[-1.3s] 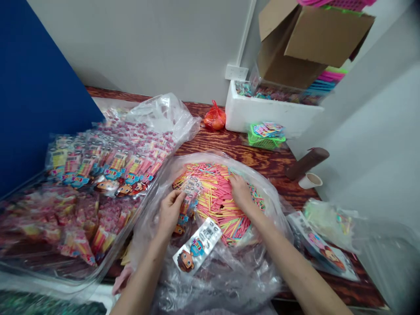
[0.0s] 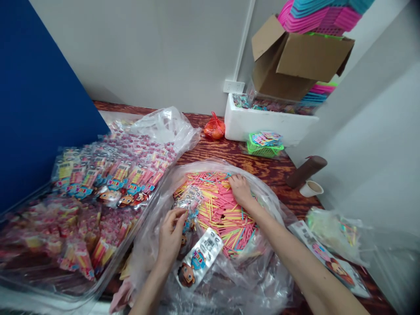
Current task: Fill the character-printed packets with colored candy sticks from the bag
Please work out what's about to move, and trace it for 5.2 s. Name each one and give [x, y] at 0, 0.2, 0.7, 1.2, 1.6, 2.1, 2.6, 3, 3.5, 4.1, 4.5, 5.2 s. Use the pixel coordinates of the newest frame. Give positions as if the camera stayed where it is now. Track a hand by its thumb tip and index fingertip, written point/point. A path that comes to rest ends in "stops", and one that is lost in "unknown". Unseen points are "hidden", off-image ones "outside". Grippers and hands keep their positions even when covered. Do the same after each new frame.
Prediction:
character-printed packet: [201, 258] [201, 258] [201, 258] [201, 258] [201, 258] [201, 258] [208, 258] [212, 258] [209, 262] [206, 261] stops
bunch of colored candy sticks: hidden hidden [233, 185] [230, 212] [227, 222] [233, 207] [238, 194] [232, 220] [228, 230] [226, 233] [226, 236] [221, 244]
left hand: [185, 215]/[188, 212] [184, 217]/[187, 214] [185, 223]/[188, 220] [198, 229]/[199, 218] [215, 242]/[214, 218] [204, 248]/[205, 241] [199, 246]/[204, 239] [198, 236]/[195, 250] [196, 237]/[193, 244] [193, 237]/[189, 246] [193, 236]/[189, 239] [196, 234]/[198, 237]
right hand: [231, 184]/[229, 184] [231, 186]/[227, 186] [235, 187]/[233, 191] [228, 213]/[227, 214] [224, 225]/[224, 229] [237, 189]/[232, 189] [233, 193]/[233, 198] [228, 220]/[225, 220] [221, 233]/[217, 238] [218, 236]/[214, 240] [218, 238]/[213, 242] [214, 248]/[210, 255]

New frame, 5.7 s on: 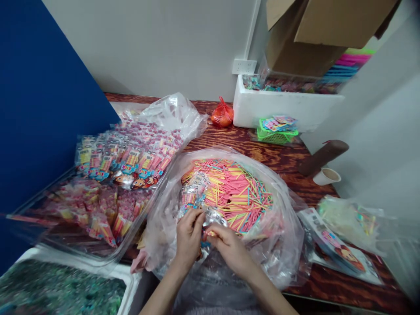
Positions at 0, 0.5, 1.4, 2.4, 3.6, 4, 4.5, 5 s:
character-printed packet: [205, 231] [193, 204] [190, 197] [190, 197] [190, 197] hidden hidden hidden
character-printed packet: hidden [207, 237] [205, 234] [206, 228] [195, 239] [190, 195] [191, 192] [192, 196]
bunch of colored candy sticks: hidden hidden [237, 189] [222, 202] [206, 222] hidden hidden hidden
left hand: [204, 215]/[206, 215] [191, 213]/[193, 213] [199, 216]/[203, 218] [208, 222]/[212, 228] [205, 226]/[207, 224] [193, 202]/[193, 199] [199, 205]/[191, 187] [198, 204]/[187, 186]
right hand: [207, 234]/[207, 243] [233, 208]/[232, 214] [232, 188]/[232, 191] [222, 197]/[217, 198] [210, 224]/[203, 221] [237, 194]/[232, 195] [241, 177]/[238, 177] [242, 177]/[238, 177]

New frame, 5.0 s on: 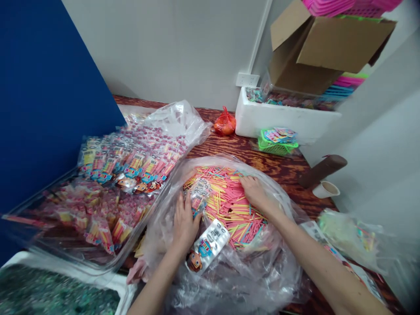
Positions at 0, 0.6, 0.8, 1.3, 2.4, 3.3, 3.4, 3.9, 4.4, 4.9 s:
bunch of colored candy sticks: hidden [246, 183] [249, 184] [231, 217] [243, 210] [241, 210] [240, 210] [239, 210] [245, 220] [239, 224]
left hand: [199, 212]/[190, 192] [201, 214]/[194, 195] [203, 212]/[196, 194] [231, 221]/[233, 199] [207, 236]/[210, 238] [202, 231]/[201, 237] [198, 231]/[199, 237] [203, 233]/[207, 231] [210, 229]/[214, 230] [208, 230]/[212, 229]
right hand: [244, 186]/[240, 186] [245, 186]/[243, 188] [248, 185]/[248, 187] [226, 223]/[224, 221] [240, 212]/[238, 214] [220, 205]/[220, 205] [222, 204]/[221, 205] [236, 214]/[233, 212] [241, 220]/[236, 222] [234, 225]/[229, 227]

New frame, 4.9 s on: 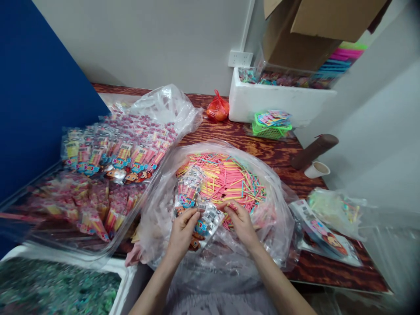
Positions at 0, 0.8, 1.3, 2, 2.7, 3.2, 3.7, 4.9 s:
character-printed packet: [205, 226] [206, 225] [206, 224] [205, 224] [202, 223] [201, 227] [190, 190] [190, 192]
bunch of colored candy sticks: [230, 207] [237, 191] [234, 188] [227, 182] [214, 190] [206, 211] hidden hidden
left hand: [200, 213]/[204, 213] [200, 213]/[203, 216] [201, 215]/[204, 217] [202, 215]/[207, 218] [200, 214]/[205, 212] [201, 217]/[203, 206] [185, 182]/[184, 182] [201, 235]/[212, 222]
right hand: [225, 207]/[220, 209] [236, 191]/[232, 195] [232, 184]/[229, 185] [226, 178]/[223, 180] [215, 194]/[211, 185] [204, 210]/[198, 212] [237, 202]/[233, 206] [237, 210]/[235, 211]

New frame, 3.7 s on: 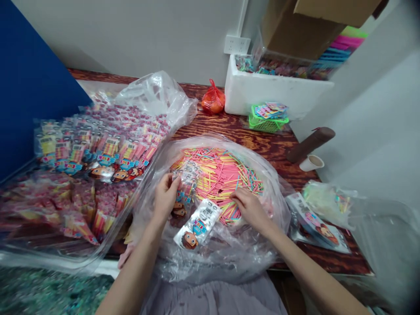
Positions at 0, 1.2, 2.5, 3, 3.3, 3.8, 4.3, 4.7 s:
character-printed packet: [198, 225] [198, 225] [198, 225] [198, 225] [205, 219] [204, 224] [204, 225] [205, 227]
left hand: [180, 179]/[179, 179] [198, 232]/[209, 219] [242, 217]/[242, 191] [211, 212]/[211, 200] [204, 214]/[203, 202] [200, 213]/[204, 209] [190, 206]/[190, 205] [195, 207]/[195, 212]
right hand: [234, 198]/[230, 202] [234, 205]/[232, 207] [231, 206]/[224, 206] [235, 204]/[230, 208] [235, 205]/[229, 207] [239, 205]/[228, 202] [239, 204]/[230, 201] [232, 209]/[226, 210]

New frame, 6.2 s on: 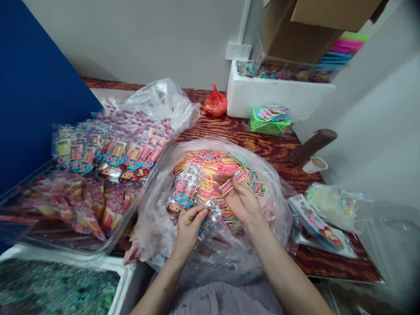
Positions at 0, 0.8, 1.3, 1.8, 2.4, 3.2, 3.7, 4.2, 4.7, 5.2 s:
character-printed packet: [207, 220] [201, 221] [202, 222] [186, 189] stops
bunch of colored candy sticks: [230, 184] [211, 204] [212, 209] hidden hidden hidden hidden hidden hidden hidden
bunch of colored candy sticks: hidden hidden hidden hidden hidden [237, 190] [240, 205] [235, 208] [236, 213] [235, 213]
left hand: [206, 211]/[207, 210] [205, 209]/[208, 206] [207, 212]/[208, 204] [185, 186]/[184, 182] [183, 193]/[182, 184] [206, 222]/[211, 214] [221, 207]/[221, 192] [224, 218]/[225, 200] [203, 215]/[205, 212] [200, 214]/[204, 211]
right hand: [234, 175]/[227, 179] [217, 203]/[211, 200] [211, 208]/[204, 210] [235, 212]/[232, 212] [233, 211]/[231, 210] [236, 194]/[238, 198] [236, 204]/[234, 202] [230, 211]/[227, 211] [231, 213]/[228, 216] [230, 214]/[226, 216]

